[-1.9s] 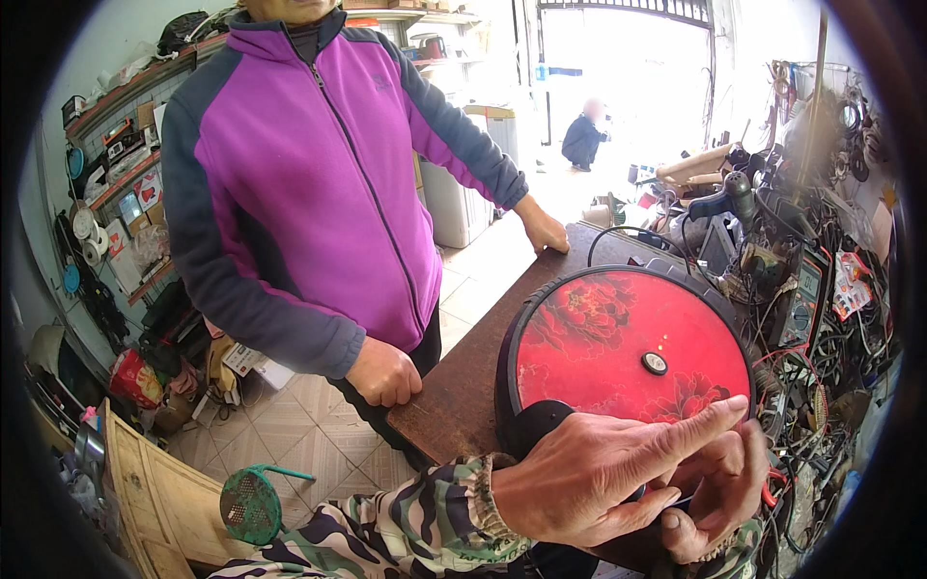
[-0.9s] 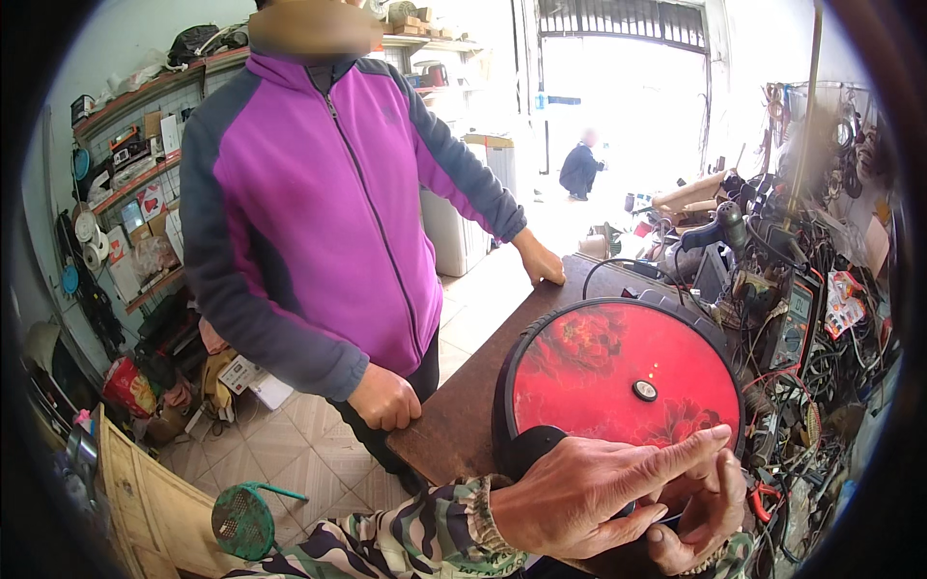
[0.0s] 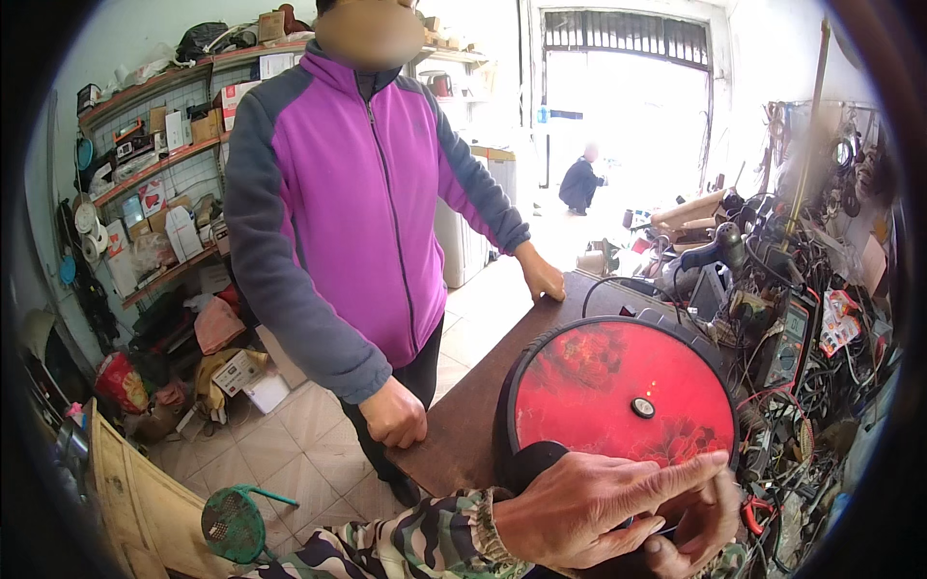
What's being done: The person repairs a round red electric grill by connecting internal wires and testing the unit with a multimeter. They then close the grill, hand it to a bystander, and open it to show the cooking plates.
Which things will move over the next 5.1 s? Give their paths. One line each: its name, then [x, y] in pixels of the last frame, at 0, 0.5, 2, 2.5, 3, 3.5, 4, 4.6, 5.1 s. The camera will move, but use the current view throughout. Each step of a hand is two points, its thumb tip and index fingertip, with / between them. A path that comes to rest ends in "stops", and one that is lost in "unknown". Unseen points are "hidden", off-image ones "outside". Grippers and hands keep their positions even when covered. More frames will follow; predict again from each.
round red electric grill: [620, 417] [620, 417] [620, 417] [620, 417] [620, 417] [625, 437] [607, 431] [617, 430] [618, 432]
left hand: [652, 517]/[720, 435] [656, 515]/[718, 428] [650, 516]/[711, 440] [657, 509]/[711, 433] [491, 448]/[476, 404] [489, 434]/[497, 400] [466, 430]/[478, 402] [490, 437]/[492, 404] [481, 441]/[484, 425]
right hand: [653, 540]/[684, 464] [650, 540]/[692, 459] [634, 545]/[704, 460] [651, 547]/[705, 463] [760, 400]/[757, 391] [753, 414]/[738, 420] [738, 414]/[724, 424] [747, 412]/[732, 442] [750, 407]/[718, 406]

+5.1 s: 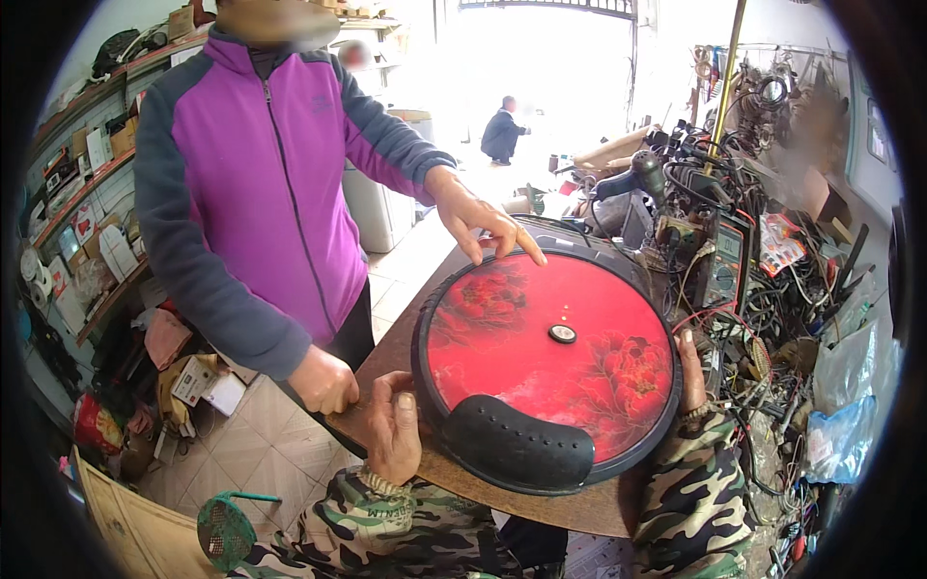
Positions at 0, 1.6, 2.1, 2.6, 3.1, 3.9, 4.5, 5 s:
round red electric grill: [546, 368] [546, 365] [536, 361] [524, 361] [546, 363] stops
oval wooden scrub brush: [758, 358] [758, 358] [758, 358] [758, 358] [758, 358] [758, 358] [748, 359] [761, 334]
left hand: [406, 394]/[408, 378] [405, 393]/[409, 377] [361, 376]/[375, 361] [353, 375]/[367, 358] [376, 383]/[383, 369] [373, 384]/[384, 372] [306, 380]/[309, 361] [308, 375]/[312, 362]
right hand: [684, 329]/[649, 332] [684, 336]/[657, 335] [662, 329]/[635, 335] [654, 328]/[627, 335] [667, 336]/[642, 345] [762, 314]/[762, 315] [748, 365]/[752, 334] [766, 344]/[771, 333]

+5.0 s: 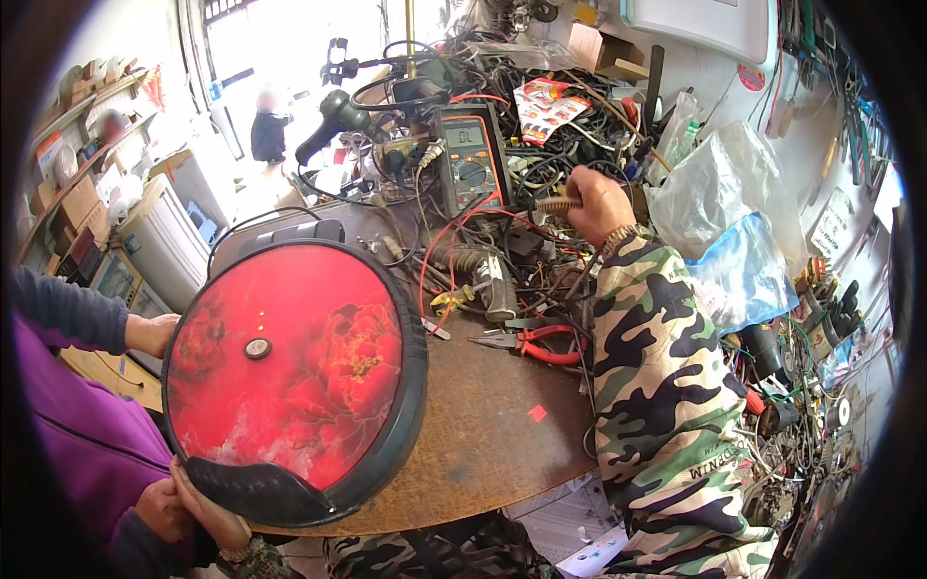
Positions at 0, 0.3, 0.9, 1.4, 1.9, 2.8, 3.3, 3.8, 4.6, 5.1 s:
round red electric grill: [293, 376] [293, 376] [293, 376] [293, 376] [293, 376] [293, 376] [293, 376] [269, 349] [290, 317] [291, 312]
oval wooden scrub brush: [559, 207] [565, 235] [579, 239] [587, 201] [617, 197] [747, 374] [719, 451] stops
left hand: [179, 477]/[177, 463] [186, 480]/[177, 458] [201, 461]/[201, 444] [185, 472]/[188, 451] [200, 461]/[200, 443] [211, 459]/[206, 437] [212, 457]/[209, 439] [214, 463]/[208, 446] [225, 473]/[215, 453] [215, 478]/[212, 455]
right hand: [574, 213]/[574, 199] [585, 216]/[582, 206] [583, 227]/[593, 224] [594, 175]/[608, 179] [627, 180]/[638, 178] [750, 357]/[759, 342] [343, 471]/[328, 229] [166, 135]/[254, 40] outside outside/[364, 6]

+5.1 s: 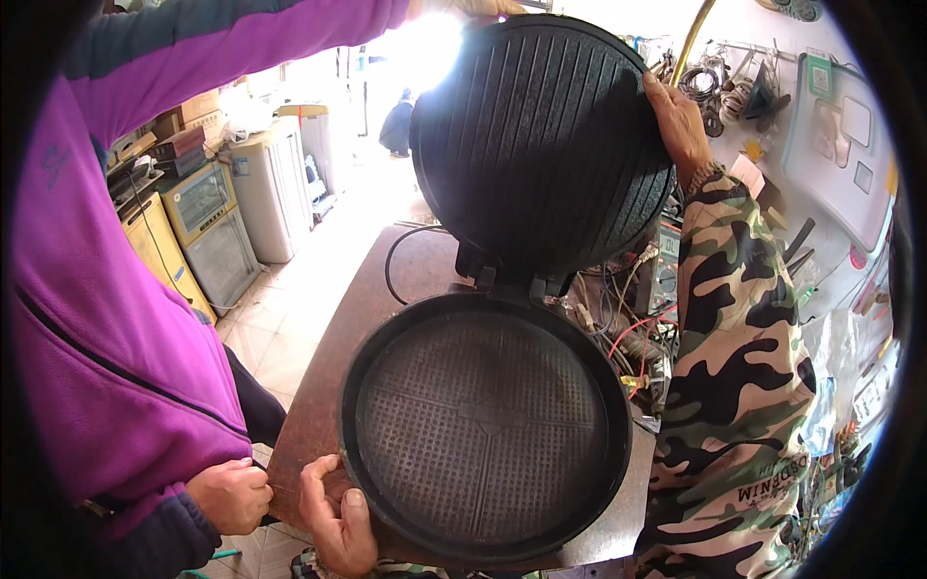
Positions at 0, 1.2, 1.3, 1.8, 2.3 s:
left hand: [352, 489]/[341, 456] [365, 472]/[353, 445] [361, 471]/[347, 445] [360, 473]/[347, 447] [362, 479]/[346, 451]
right hand: [646, 76]/[644, 93] [492, 510]/[475, 412] [473, 516]/[449, 426] [461, 517]/[438, 428] [531, 248]/[530, 172]

